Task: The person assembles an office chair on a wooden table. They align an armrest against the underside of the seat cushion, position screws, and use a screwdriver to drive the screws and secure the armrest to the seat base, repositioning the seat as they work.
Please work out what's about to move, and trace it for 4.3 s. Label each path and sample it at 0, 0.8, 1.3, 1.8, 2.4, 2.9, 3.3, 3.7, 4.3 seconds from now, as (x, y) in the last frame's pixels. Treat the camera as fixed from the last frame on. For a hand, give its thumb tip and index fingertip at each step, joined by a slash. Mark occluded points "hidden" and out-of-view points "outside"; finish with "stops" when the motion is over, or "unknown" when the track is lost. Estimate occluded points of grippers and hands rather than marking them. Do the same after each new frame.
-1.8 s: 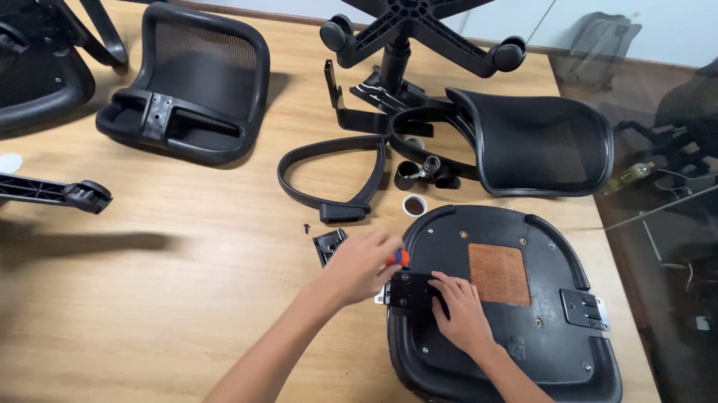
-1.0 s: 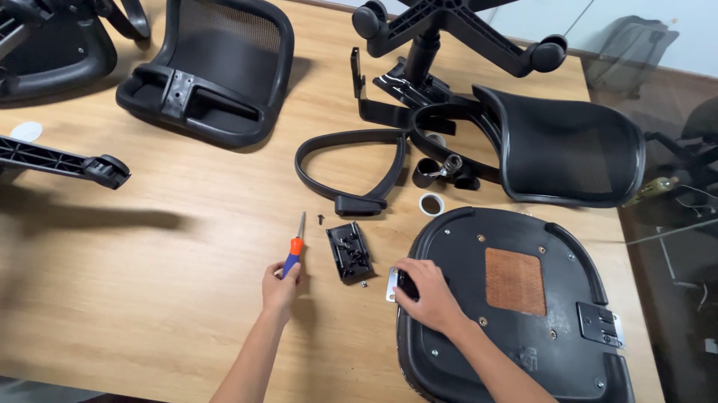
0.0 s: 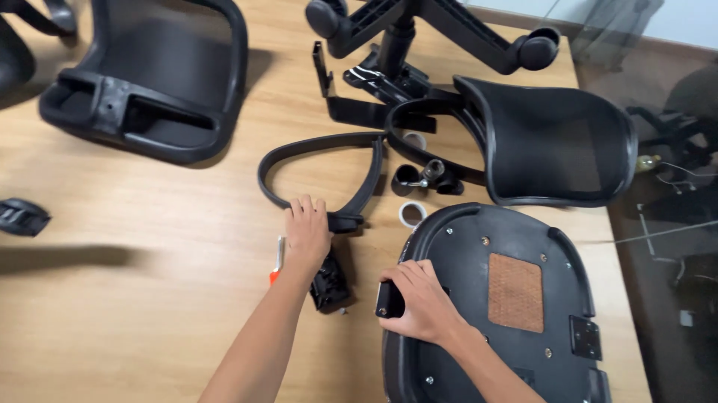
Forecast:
black loop armrest: (323, 181) (333, 202) (414, 222) (515, 252) (560, 286) (595, 302) (632, 308) (641, 325) (676, 316)
black seat cushion: (494, 307) (512, 308) (589, 375) outside (646, 377) (551, 324) (512, 304) stops
left hand: (328, 233)/(319, 207) (386, 232)/(355, 220) (487, 280)/(441, 250) (601, 320)/(540, 279) (629, 314)/(572, 285) (654, 344)/(602, 303) (658, 396)/(640, 356) outside/(645, 378) outside/(700, 391)
right hand: (385, 316)/(383, 281) (414, 299)/(447, 280) (500, 324)/(584, 318) outside outside (666, 353)/(668, 347) (625, 348)/(617, 337) (677, 343)/(650, 328) outside/(709, 306)

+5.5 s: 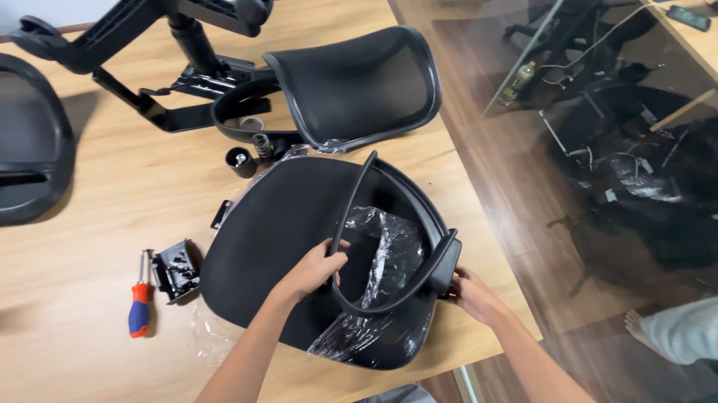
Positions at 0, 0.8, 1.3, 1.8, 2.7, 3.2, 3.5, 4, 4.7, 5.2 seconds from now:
black loop armrest: (393, 241) (331, 243) (273, 255) (175, 295) (198, 326) (216, 354) (206, 357) (129, 394) (135, 395) (138, 389)
black seat cushion: (322, 260) (386, 253) (336, 305) (34, 399) (113, 370) (153, 353) (151, 351) (176, 345) (243, 320) (355, 267)
left hand: (344, 256)/(348, 245) (270, 271)/(280, 256) (219, 300)/(232, 273) (129, 347)/(151, 318) (168, 376)/(174, 350) (224, 379)/(219, 372) (201, 365)/(190, 340) (140, 378)/(161, 346) (161, 380)/(175, 340) (167, 372)/(174, 344)
right hand: (448, 278)/(448, 265) (514, 191)/(506, 191) (481, 173)/(472, 152) (61, 162)/(99, 192) (82, 284)/(113, 302) (90, 338)/(110, 341) (82, 340)/(104, 341) (107, 337)/(124, 337) (247, 235)/(251, 212) (393, 221)/(421, 220)

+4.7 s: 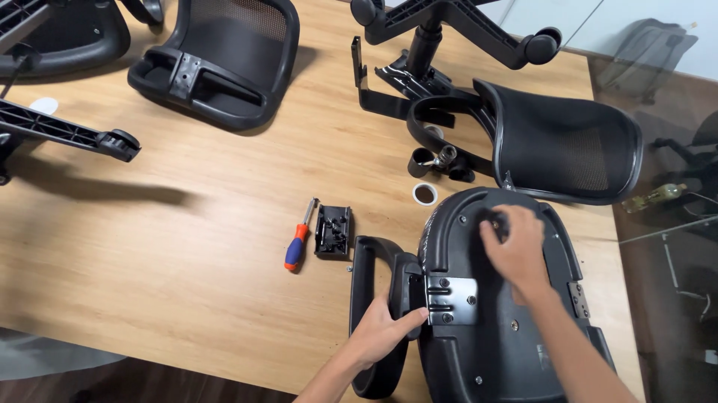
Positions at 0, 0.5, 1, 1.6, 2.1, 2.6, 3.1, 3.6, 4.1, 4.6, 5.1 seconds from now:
black loop armrest: (384, 311) (383, 308) (387, 309) (387, 310) (388, 310) (387, 309) (378, 313) (392, 316) (429, 278) (394, 267) (372, 270)
black seat cushion: (514, 298) (511, 295) (504, 297) (506, 297) (527, 300) (534, 307) (529, 304) (522, 299) (537, 301) (509, 297) (484, 291)
left hand: (425, 311)/(417, 283) (425, 307)/(413, 286) (432, 301)/(395, 282) (436, 303)/(410, 286) (437, 302)/(404, 280) (441, 306)/(418, 285) (424, 298)/(412, 284) (405, 290)/(414, 285) (434, 263)/(450, 257) (419, 270)/(420, 240) (395, 271)/(397, 243)
right hand: (485, 226)/(497, 209) (565, 272)/(583, 282) (566, 275)/(590, 287) (570, 273)/(586, 280) (428, 274)/(426, 260) (453, 297)/(438, 275) (438, 297)/(434, 283) (449, 281)/(445, 271) (488, 271)/(478, 254) (457, 266)/(451, 256) (426, 272)/(423, 258)

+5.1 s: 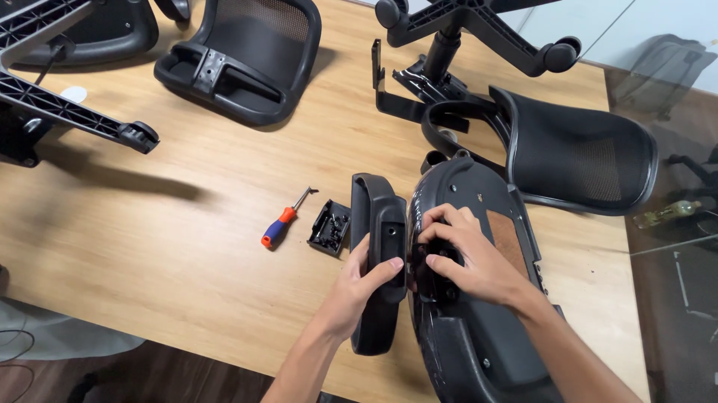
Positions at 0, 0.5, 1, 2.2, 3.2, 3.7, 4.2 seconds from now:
black loop armrest: (378, 261) (372, 263) (375, 263) (410, 280) outside outside outside
black seat cushion: (485, 282) (484, 285) (495, 288) (583, 219) (598, 307) (557, 295) (570, 296)
left hand: (400, 262)/(404, 237) (391, 262)/(395, 241) (395, 262)/(399, 243) (434, 282)/(434, 268) outside outside outside
right hand: (430, 267)/(428, 253) (410, 309)/(419, 257) (421, 313)/(425, 242) (699, 185)/(677, 197) (664, 335)/(645, 330) (635, 346)/(617, 339) outside/(705, 380)

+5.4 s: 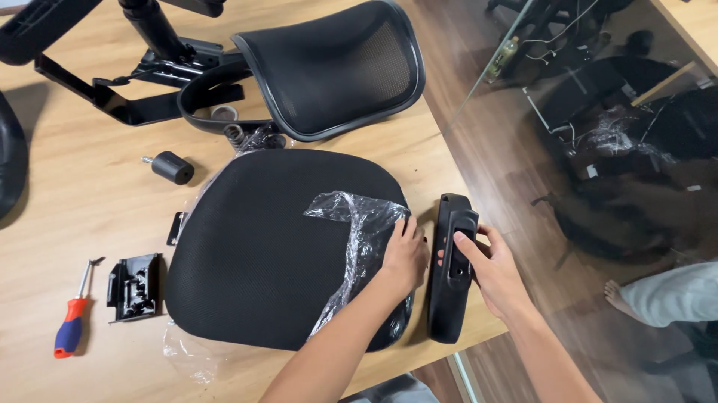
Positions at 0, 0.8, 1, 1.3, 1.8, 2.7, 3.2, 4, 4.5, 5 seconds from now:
black loop armrest: (453, 266) (418, 269) (420, 271) (418, 273) (406, 278) (427, 258) (427, 258) (420, 260) (448, 262) (459, 263)
small black screw: hidden hidden hidden hidden (106, 276) (258, 243) (350, 259) (407, 241) hidden hidden
left hand: (418, 269)/(417, 252) (112, 317)/(114, 311) (89, 323)/(86, 318) (94, 301)/(90, 294) (105, 278)/(102, 269) (252, 247)/(260, 242) (346, 264)/(348, 262) (390, 260)/(386, 243) (409, 279)/(403, 240) (410, 275)/(408, 249)
right hand: (460, 237)/(463, 227) (378, 248)/(400, 228) (387, 235)/(403, 232) (389, 234)/(396, 239) (340, 235)/(354, 218) (317, 258)/(318, 236) (356, 271)/(352, 254) (411, 251)/(413, 241) (453, 243)/(446, 242) (467, 242)/(460, 241)

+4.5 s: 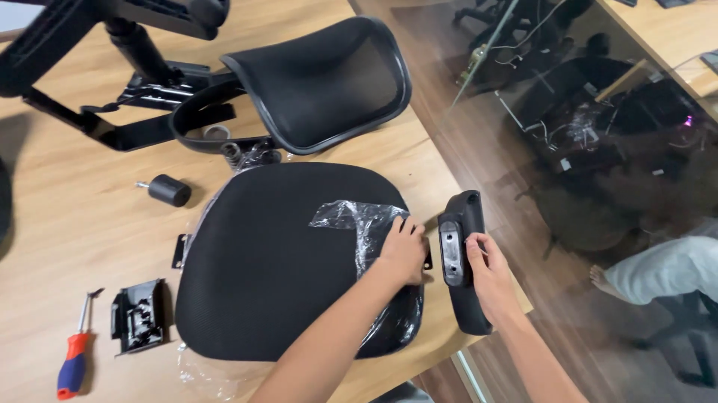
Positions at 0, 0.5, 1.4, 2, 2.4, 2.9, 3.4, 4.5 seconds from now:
black loop armrest: (464, 261) (475, 260) (459, 263) (451, 272) (447, 274) (444, 274) stops
black seat cushion: (300, 262) (299, 264) (305, 263) (287, 267) (285, 267) (281, 267) (281, 273) (276, 276)
small black screw: hidden hidden hidden (439, 241) (435, 243) (426, 249) hidden hidden
left hand: (428, 280)/(417, 243) (427, 276)/(422, 252) (437, 278)/(443, 206) (419, 252)/(428, 212) (416, 234)/(436, 226) (408, 247)/(430, 234) (412, 252)/(433, 238) (409, 253)/(433, 234)
right hand: (470, 241)/(462, 241) (483, 239)/(476, 238) (455, 235)/(448, 234) (440, 242)/(435, 242) (435, 247)/(430, 244) (425, 254)/(422, 246) (424, 274)/(417, 255) (406, 273)/(433, 245)

